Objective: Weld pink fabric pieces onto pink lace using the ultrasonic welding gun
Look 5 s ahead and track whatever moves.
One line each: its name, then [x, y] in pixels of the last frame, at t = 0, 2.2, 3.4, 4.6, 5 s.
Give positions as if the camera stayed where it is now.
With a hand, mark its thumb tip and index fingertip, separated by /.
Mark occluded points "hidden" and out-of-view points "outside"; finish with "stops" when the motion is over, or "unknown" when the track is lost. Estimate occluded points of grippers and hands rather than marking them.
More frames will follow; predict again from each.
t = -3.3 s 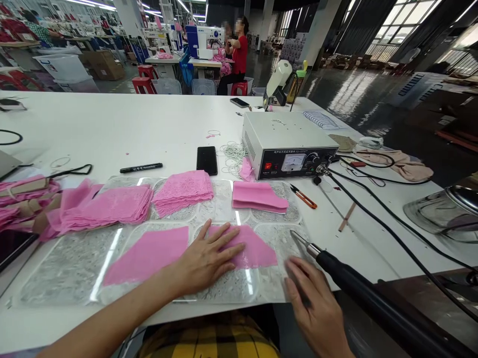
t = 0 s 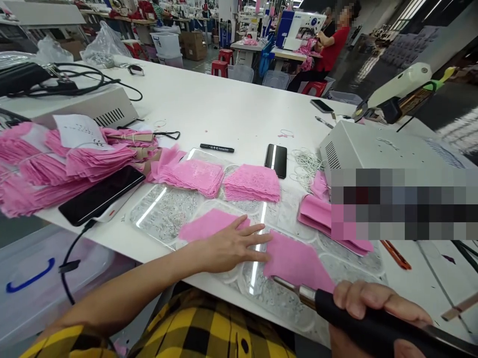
black ultrasonic welding gun: [388, 336] hidden [317, 287] [247, 265] [223, 257]
left hand: [246, 250]/[269, 259] [228, 265]/[240, 252] [232, 281]/[245, 255] [174, 236]/[200, 237] [179, 236]/[200, 237]

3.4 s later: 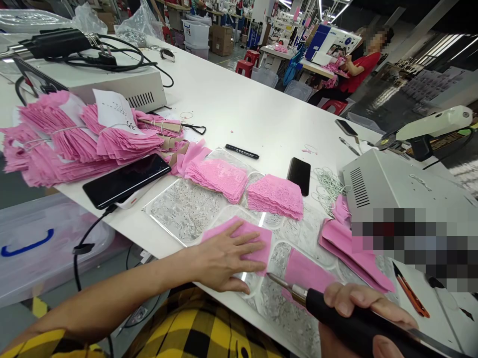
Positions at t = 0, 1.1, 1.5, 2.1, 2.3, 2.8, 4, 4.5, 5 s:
black ultrasonic welding gun: [377, 335] [311, 295] [289, 281] [250, 264] [247, 261] [260, 251] [315, 237] [308, 230] [300, 234]
left hand: [251, 295]/[265, 269] [193, 235]/[220, 241] [197, 236]/[219, 240] [197, 237]/[216, 241] [198, 237]/[215, 241] [181, 236]/[201, 243] [222, 242]/[234, 238] [224, 242]/[235, 238] [200, 253]/[212, 246]

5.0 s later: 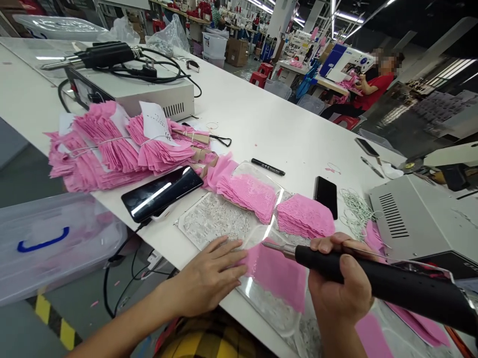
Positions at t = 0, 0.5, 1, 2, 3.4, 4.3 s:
black ultrasonic welding gun: [373, 278] [366, 275] [360, 279] [408, 287] [471, 322] outside
left hand: [240, 279]/[251, 271] [238, 280]/[250, 272] [234, 282]/[250, 276] [257, 271]/[270, 264] [252, 266]/[270, 263] [253, 268]/[270, 264]
right hand: [341, 256]/[347, 250] [333, 254]/[339, 252] [325, 257]/[331, 255] [363, 257]/[368, 256] [413, 281]/[415, 281] [436, 314]/[436, 303]

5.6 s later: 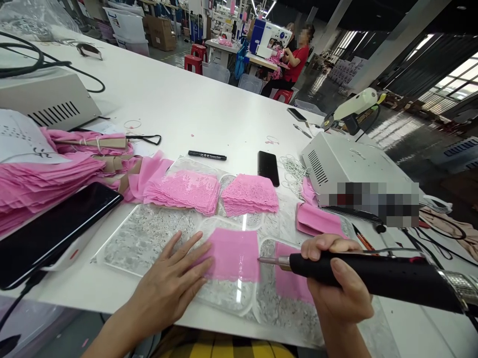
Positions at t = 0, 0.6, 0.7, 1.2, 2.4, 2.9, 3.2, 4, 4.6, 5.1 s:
black ultrasonic welding gun: [370, 275] [406, 267] [401, 264] [411, 268] [398, 263] [396, 262] [397, 262] [407, 273] [409, 276] [429, 283]
left hand: [200, 272]/[217, 261] [271, 297]/[281, 283] [277, 298]/[285, 281] [289, 302]/[289, 279] [289, 305]/[289, 279] [285, 304]/[286, 282] [285, 305]/[286, 283] [284, 317]/[290, 297] [285, 316]/[292, 299] [286, 292]/[288, 269]
right hand: [334, 260]/[333, 254] [368, 248]/[370, 243] [366, 248]/[368, 243] [372, 251]/[369, 242] [361, 247]/[365, 241] [358, 244]/[362, 239] [359, 246]/[363, 241] [370, 261]/[367, 252] [375, 266]/[369, 257] [385, 260]/[389, 254]

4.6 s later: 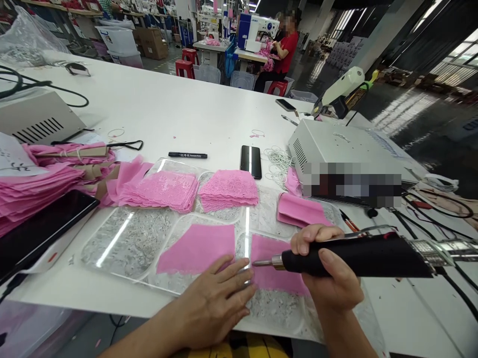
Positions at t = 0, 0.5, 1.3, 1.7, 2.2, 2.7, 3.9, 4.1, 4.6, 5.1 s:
black ultrasonic welding gun: [358, 258] [382, 264] [379, 260] [378, 259] [404, 265] [435, 278] [432, 275] [454, 291] [465, 303] [457, 295]
left hand: [251, 306]/[260, 289] [257, 284]/[262, 261] [253, 281]/[261, 260] [252, 281]/[261, 260] [249, 277]/[261, 259] [253, 275]/[262, 259] [248, 274]/[264, 260] stops
right hand: [328, 250]/[324, 242] [342, 243]/[347, 237] [339, 241]/[343, 236] [336, 239]/[341, 237] [361, 247]/[364, 243] [383, 254]/[385, 250] [382, 250]/[386, 248] [399, 261]/[401, 258] [408, 271]/[410, 267] [397, 263]/[402, 261]

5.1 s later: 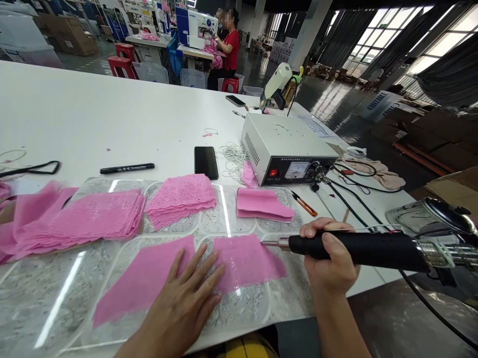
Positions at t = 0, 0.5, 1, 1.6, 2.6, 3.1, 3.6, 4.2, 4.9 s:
black ultrasonic welding gun: [360, 250] [385, 265] [403, 273] [414, 287] hidden [316, 292] stops
pink lace fabric piece: [246, 262] [246, 262] [246, 262] [246, 262] [250, 258] [236, 265] [169, 283] [172, 279] [169, 274]
right hand: [323, 235]/[326, 232] [345, 248]/[346, 243] [359, 255]/[360, 251] [369, 266]/[371, 263] unknown

